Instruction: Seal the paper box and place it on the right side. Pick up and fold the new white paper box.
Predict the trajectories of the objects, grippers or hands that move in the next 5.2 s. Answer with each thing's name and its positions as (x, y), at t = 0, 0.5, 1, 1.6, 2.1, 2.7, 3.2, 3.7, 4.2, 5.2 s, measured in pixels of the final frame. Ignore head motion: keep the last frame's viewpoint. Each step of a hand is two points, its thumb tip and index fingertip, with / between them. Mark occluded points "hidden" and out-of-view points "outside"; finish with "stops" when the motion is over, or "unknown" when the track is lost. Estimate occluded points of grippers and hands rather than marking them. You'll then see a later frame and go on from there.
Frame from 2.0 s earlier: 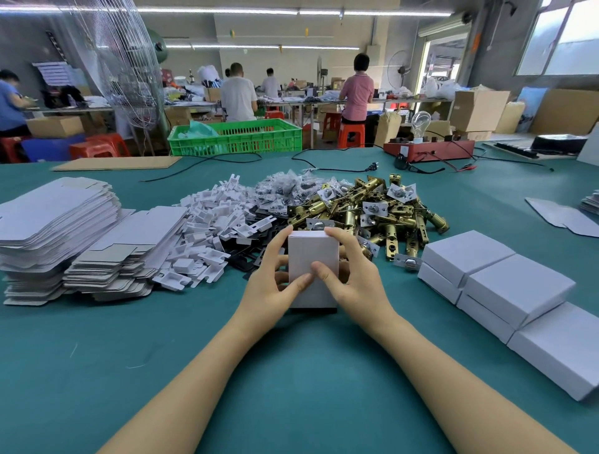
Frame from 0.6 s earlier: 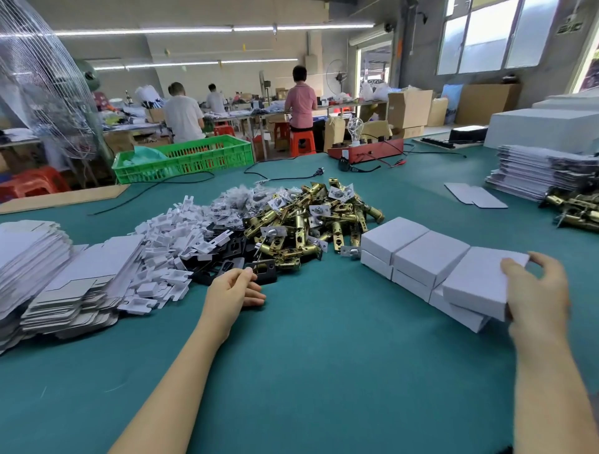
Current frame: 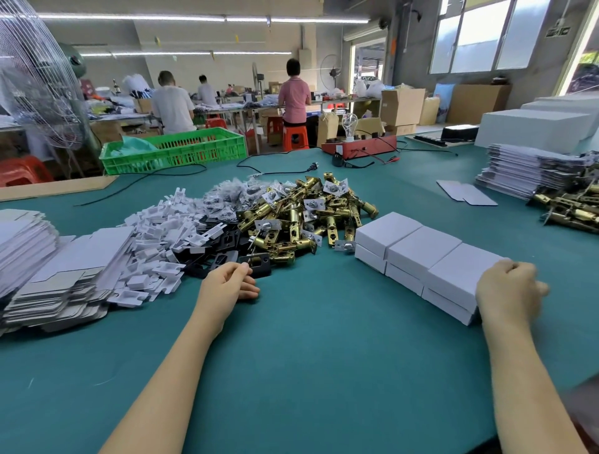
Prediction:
closed white paper box: (463, 277) (446, 275) stops
white folding paper box with open flap: (82, 257) (82, 257) (82, 257) (82, 257) (87, 254) (85, 254) (238, 210) (276, 231) (239, 239) (267, 240)
left hand: (243, 264)/(252, 276) (246, 268)/(254, 278) (244, 266)/(253, 274) (75, 277)/(40, 262) (76, 288)/(54, 283) (98, 262)/(83, 273) (220, 246)/(222, 229) (249, 257)/(239, 235) (233, 253)/(228, 238) (267, 277)/(229, 223)
right hand: (516, 264)/(518, 272) (330, 240)/(327, 240) (303, 252)/(288, 236) (301, 253)/(288, 240) (300, 253)/(287, 241) (300, 252)/(287, 240) (273, 231)/(271, 242) (283, 234)/(280, 220) (254, 267)/(267, 219) (282, 225)/(282, 213)

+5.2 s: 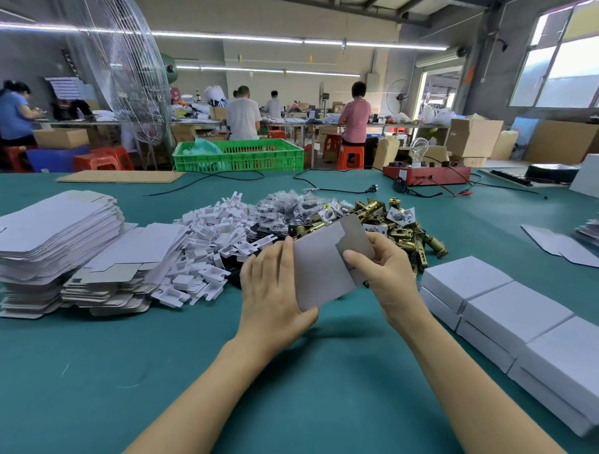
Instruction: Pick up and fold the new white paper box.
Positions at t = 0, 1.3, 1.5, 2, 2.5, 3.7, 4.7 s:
white folding paper box with open flap: (323, 265) (306, 257) (313, 263) (317, 263) (316, 269) (315, 272) (322, 276)
left hand: (314, 306)/(284, 239) (327, 281)/(295, 250) (319, 269)/(305, 255) (304, 259)/(306, 255) (304, 261)/(303, 248) (301, 270)/(298, 235) (306, 272)/(305, 234)
right hand: (342, 252)/(345, 238) (314, 274)/(317, 258) (324, 266)/(324, 250) (334, 261)/(327, 242) (331, 261)/(327, 245) (324, 257)/(334, 223) (332, 256)/(345, 224)

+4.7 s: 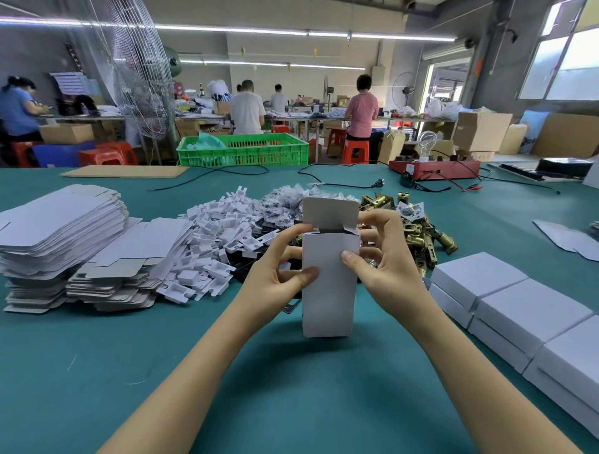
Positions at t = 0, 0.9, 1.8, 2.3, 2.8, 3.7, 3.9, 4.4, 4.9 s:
white folding paper box with open flap: (329, 271) (331, 283) (327, 287) (331, 291) (326, 297) (325, 290) (304, 242) (325, 253) (312, 272)
left hand: (313, 267)/(313, 229) (317, 266)/(316, 223) (314, 225)/(324, 221) (314, 233)/(324, 229) (312, 231)/(322, 237) (304, 233)/(309, 232) (278, 220)/(271, 222) (332, 306)/(353, 278) (317, 287)/(305, 265)
right hand: (341, 251)/(354, 219) (347, 230)/(343, 231) (339, 230)/(335, 223) (344, 233)/(338, 230) (325, 247)/(326, 235) (333, 241)/(339, 235) (355, 228)/(350, 250) (344, 254)/(327, 255) (337, 289)/(325, 264)

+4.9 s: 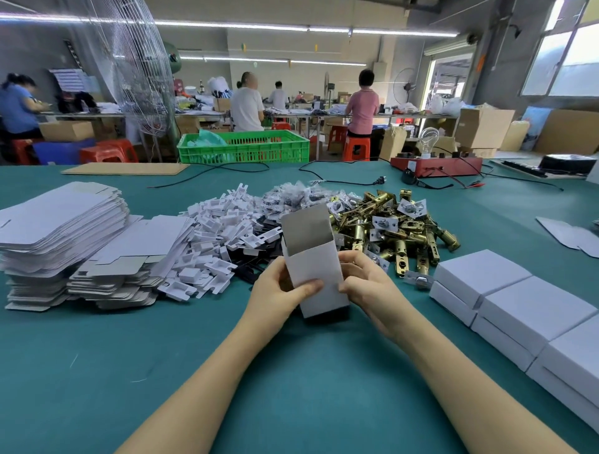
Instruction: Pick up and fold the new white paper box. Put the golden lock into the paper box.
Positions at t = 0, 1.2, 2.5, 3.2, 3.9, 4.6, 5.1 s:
white folding paper box with open flap: (314, 270) (301, 269) (309, 274) (325, 280) stops
golden lock latch: hidden (359, 268) (399, 268) (378, 215) (347, 244) (338, 249) hidden
left hand: (320, 285)/(307, 263) (316, 279)/(298, 259) (318, 286)/(306, 263) (330, 298)/(326, 270) stops
right hand: (339, 286)/(327, 262) (369, 268)/(366, 249) (432, 249)/(424, 248) (410, 208)/(396, 196) (367, 219)/(353, 212) (335, 234)/(328, 231) (332, 245)/(326, 248)

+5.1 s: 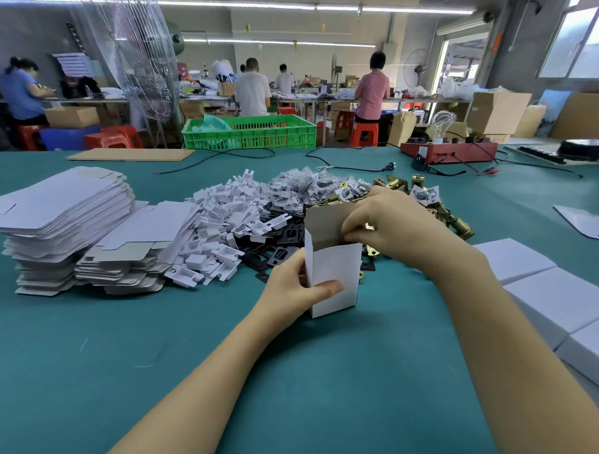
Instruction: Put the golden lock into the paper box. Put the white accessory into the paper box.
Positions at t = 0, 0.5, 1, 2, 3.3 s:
left hand: (341, 284)/(333, 257) (340, 284)/(332, 258) (338, 285)/(328, 259) (244, 255)/(237, 248) (332, 224)/(302, 198)
right hand: (342, 231)/(336, 235) (345, 217)/(342, 220) (356, 218)/(353, 236) (359, 236)/(335, 259) (349, 195)/(350, 194)

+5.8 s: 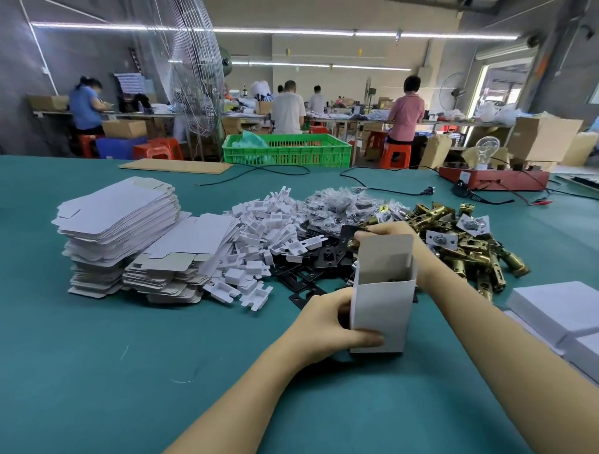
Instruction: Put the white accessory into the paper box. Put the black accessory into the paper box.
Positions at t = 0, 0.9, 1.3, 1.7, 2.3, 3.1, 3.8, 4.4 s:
white folding paper box with open flap: (383, 305) (382, 304) (384, 308) (386, 312) (383, 306) (369, 293) (371, 294) (376, 298)
black strike plate: (350, 234) (417, 204) (400, 268) (380, 287) hidden hidden hidden hidden
left hand: (382, 338)/(383, 294) (385, 337)/(391, 296) (381, 343)/(385, 308) (387, 344)/(386, 305) (384, 342)/(388, 302) (373, 324)/(370, 300) (370, 326)/(371, 298) (379, 324)/(382, 300)
right hand: (368, 241)/(375, 248) (427, 215)/(420, 208) (400, 264)/(398, 260) (386, 283)/(375, 287) (444, 229)/(441, 233) (432, 229)/(428, 236) (401, 218)/(401, 220) (450, 196)/(456, 186)

